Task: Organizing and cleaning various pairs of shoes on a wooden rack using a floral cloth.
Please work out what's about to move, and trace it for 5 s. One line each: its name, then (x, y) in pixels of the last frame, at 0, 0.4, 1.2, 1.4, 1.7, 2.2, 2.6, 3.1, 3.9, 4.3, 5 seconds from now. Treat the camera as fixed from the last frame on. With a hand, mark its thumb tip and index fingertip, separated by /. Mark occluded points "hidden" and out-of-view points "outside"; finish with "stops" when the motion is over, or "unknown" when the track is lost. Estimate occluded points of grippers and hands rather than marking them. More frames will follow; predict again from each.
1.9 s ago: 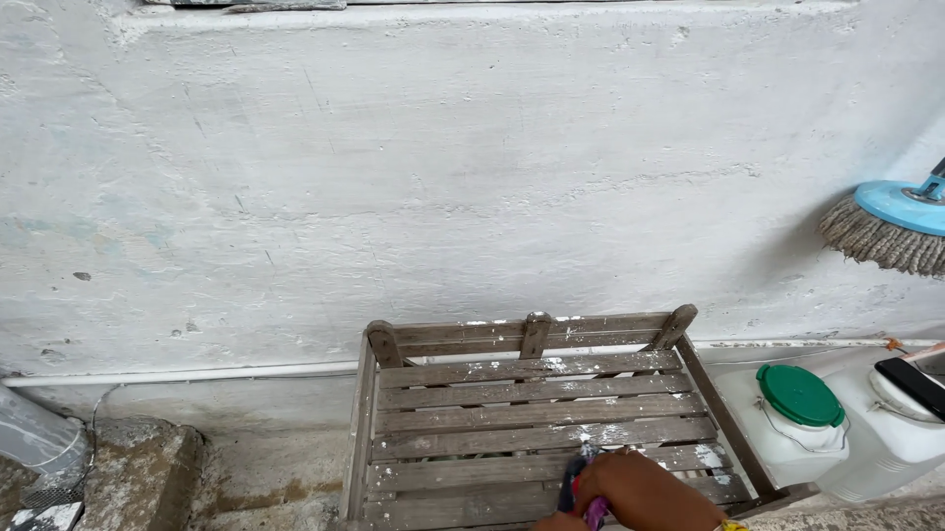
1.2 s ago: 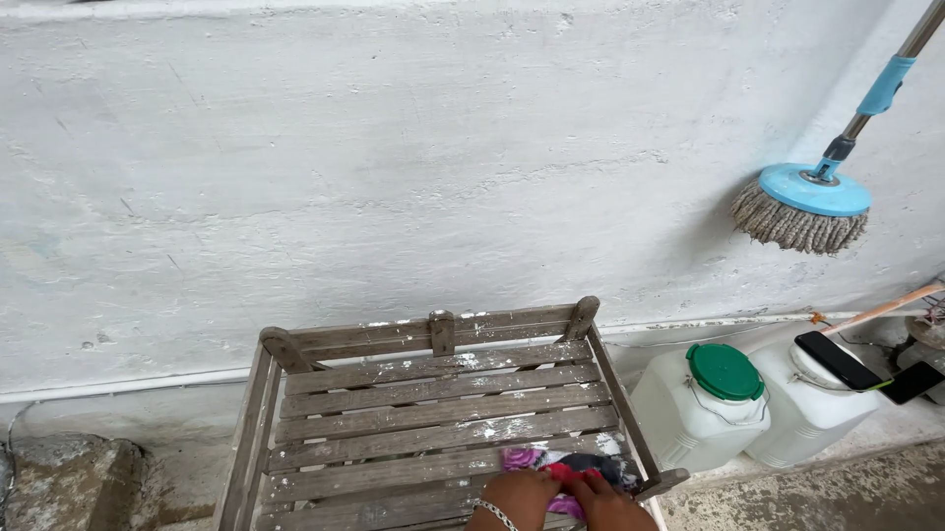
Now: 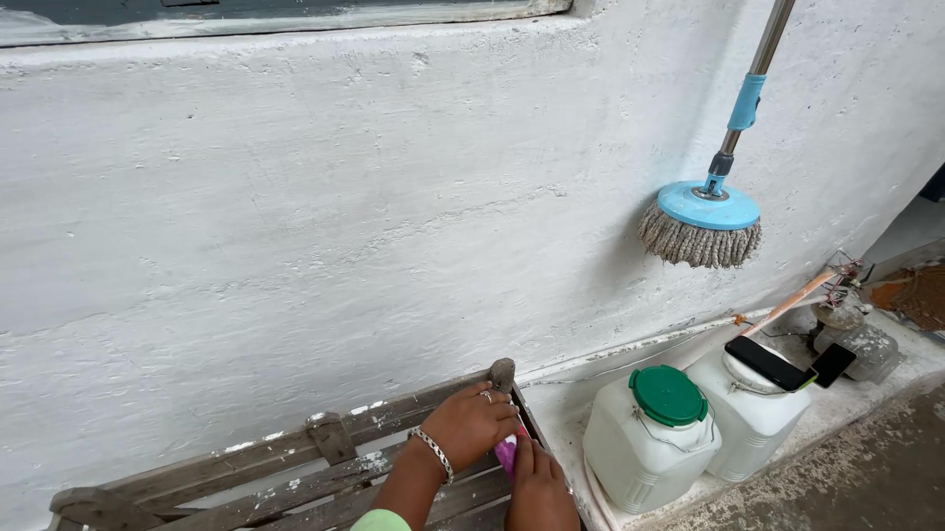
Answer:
floral cloth: (509, 450) (507, 400) (524, 439) (470, 366) (433, 354) (419, 452) (432, 526) outside outside (329, 493) outside
left hand: (502, 436)/(512, 433) (475, 414)/(493, 400) (492, 480)/(497, 461) (435, 395)/(451, 369) (404, 413)/(416, 376) (399, 480)/(410, 441) outside/(406, 484) outside/(384, 511) outside (302, 511)/(311, 486) unknown
right hand: (521, 487)/(526, 440) (539, 415)/(509, 376) (549, 456)/(509, 439) (501, 380)/(454, 358) (482, 405)/(431, 375) (472, 450)/(431, 424) (459, 522)/(444, 476) outside/(444, 515) outside (364, 517)/(322, 476) outside

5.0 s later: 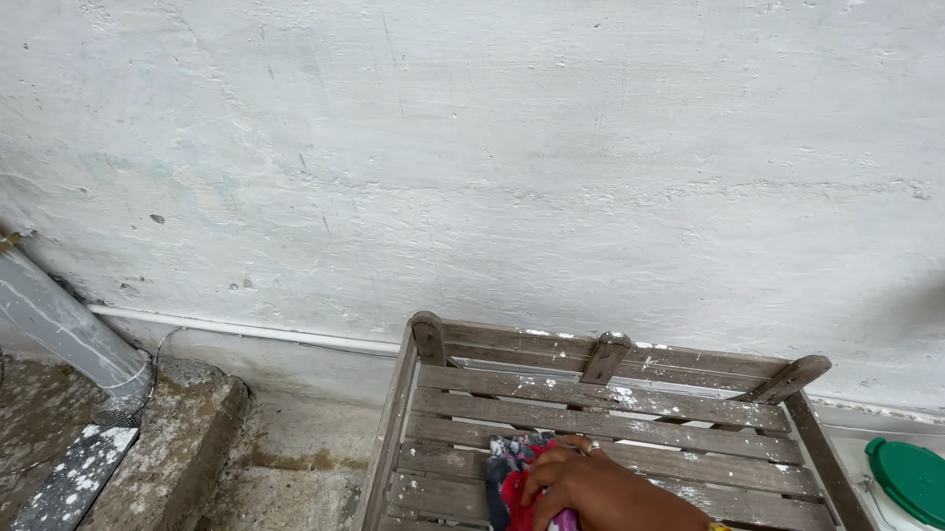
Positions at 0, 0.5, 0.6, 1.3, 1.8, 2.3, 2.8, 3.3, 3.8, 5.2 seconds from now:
floral cloth: (523, 481) (761, 510) (720, 452) (742, 491) outside outside outside outside (661, 519) outside
right hand: outside outside (768, 476)/(718, 436) (767, 523)/(732, 487) outside outside outside outside outside/(662, 517) outside

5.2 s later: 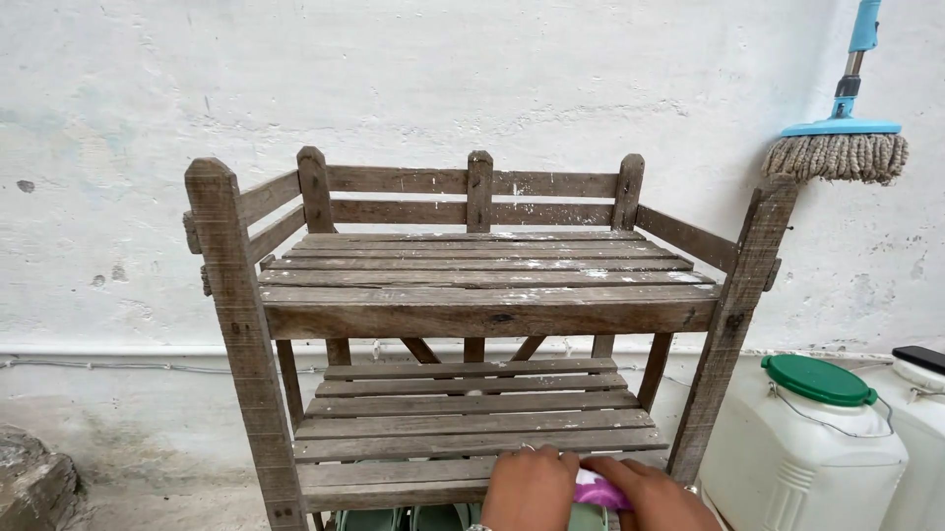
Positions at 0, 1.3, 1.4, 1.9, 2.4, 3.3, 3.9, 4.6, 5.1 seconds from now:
floral cloth: (595, 488) (455, 377) (453, 365) (448, 376) (477, 383) (491, 514) (482, 474) (455, 478) (407, 473)
left hand: (557, 489)/(556, 475) (419, 375)/(426, 373) (411, 361)/(421, 350) (424, 364)/(438, 349) (423, 403)/(440, 370) outside/(465, 487) (468, 490)/(463, 470) (422, 470)/(430, 448) (374, 485)/(370, 470)
right hand: (630, 516)/(595, 470) (481, 385)/(469, 362) (479, 388)/(464, 362) (486, 373)/(472, 354) (507, 430)/(471, 386) (547, 530)/(496, 475) (501, 491)/(497, 465) (489, 488)/(471, 434) (446, 509)/(391, 465)

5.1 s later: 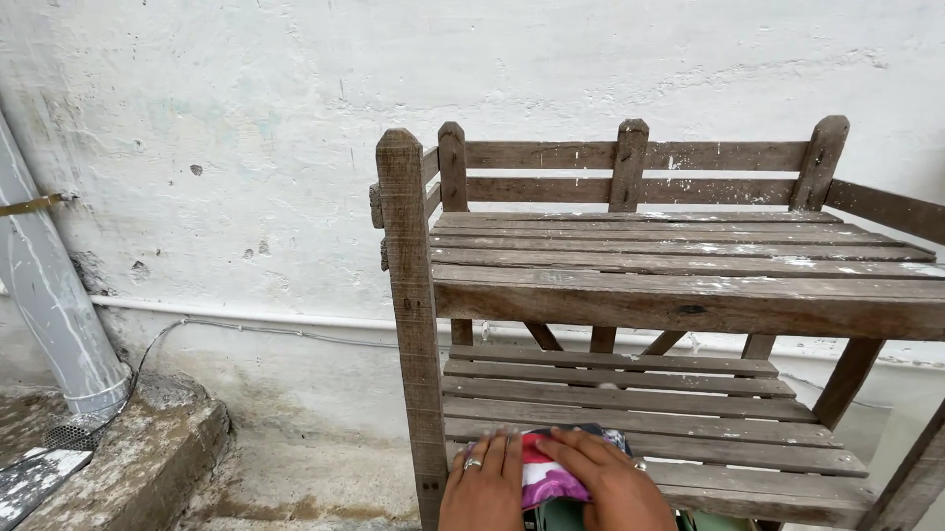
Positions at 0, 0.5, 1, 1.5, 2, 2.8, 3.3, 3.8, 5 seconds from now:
floral cloth: (549, 465) (518, 422) (516, 397) (510, 346) (492, 351) (500, 363) (523, 435) (559, 487) (608, 384)
left hand: (515, 472)/(509, 455) (522, 413)/(512, 371) (516, 433)/(491, 391) (500, 365)/(489, 320) (493, 374)/(464, 340) (496, 381)/(493, 379) (519, 443)/(509, 446) (546, 520)/(530, 501) (590, 394)/(592, 396)
right hand: (596, 510)/(534, 455) (565, 440)/(529, 374) (534, 433)/(497, 387) (544, 382)/(507, 329) (516, 359)/(492, 341) (530, 380)/(503, 356) (546, 468)/(523, 426) (573, 513)/(566, 483) (644, 410)/(613, 377)

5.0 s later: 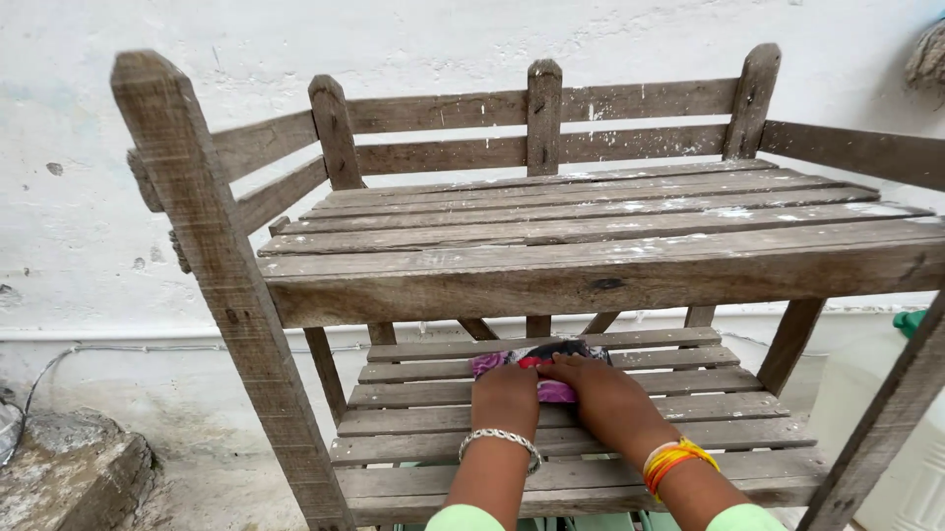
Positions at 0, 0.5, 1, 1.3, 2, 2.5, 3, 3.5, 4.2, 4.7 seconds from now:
floral cloth: (540, 369) (560, 417) (563, 426) (565, 439) (567, 475) (570, 462) (575, 453) (586, 467) (663, 480) (673, 488)
left hand: (524, 381)/(527, 383) (543, 451)/(542, 415) (548, 464)/(545, 415) (549, 472)/(547, 424) (542, 498)/(544, 461) (544, 481)/(559, 439) (564, 477)/(572, 447) (574, 486)/(570, 456) (640, 494)/(650, 459) (605, 498)/(632, 451)
right hand: (576, 394)/(542, 361) (619, 456)/(563, 408) (608, 455)/(563, 411) (610, 476)/(565, 426) (617, 513)/(580, 447) (632, 501)/(584, 440) (619, 487)/(583, 442) (600, 513)/(588, 463) (693, 488)/(685, 447) (715, 496)/(682, 435)

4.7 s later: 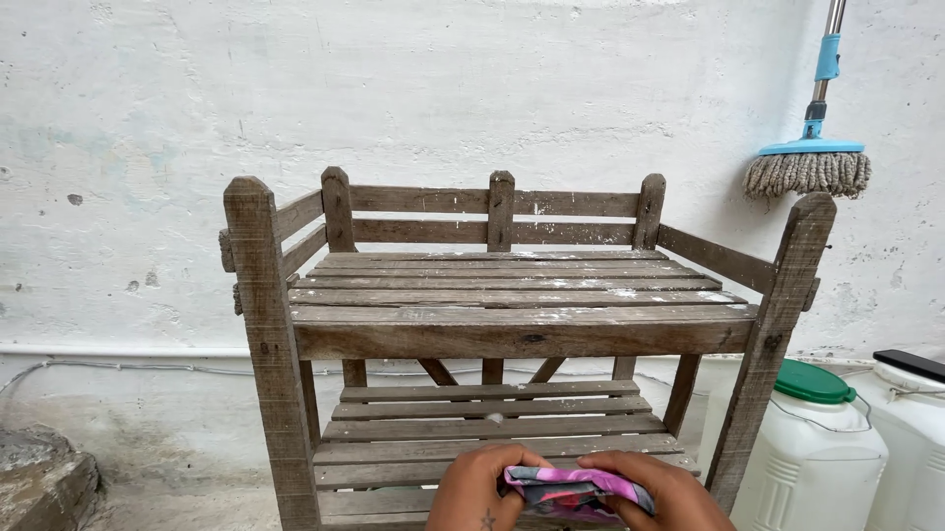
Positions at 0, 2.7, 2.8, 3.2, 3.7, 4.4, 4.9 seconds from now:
floral cloth: (573, 491) (561, 501) (559, 497) (480, 356) (271, 349) (290, 508) outside
right hand: (604, 498)/(584, 453) (588, 514)/(582, 489) (583, 514)/(577, 490) (515, 404)/(493, 343) (332, 392)/(280, 325) outside/(284, 501) outside

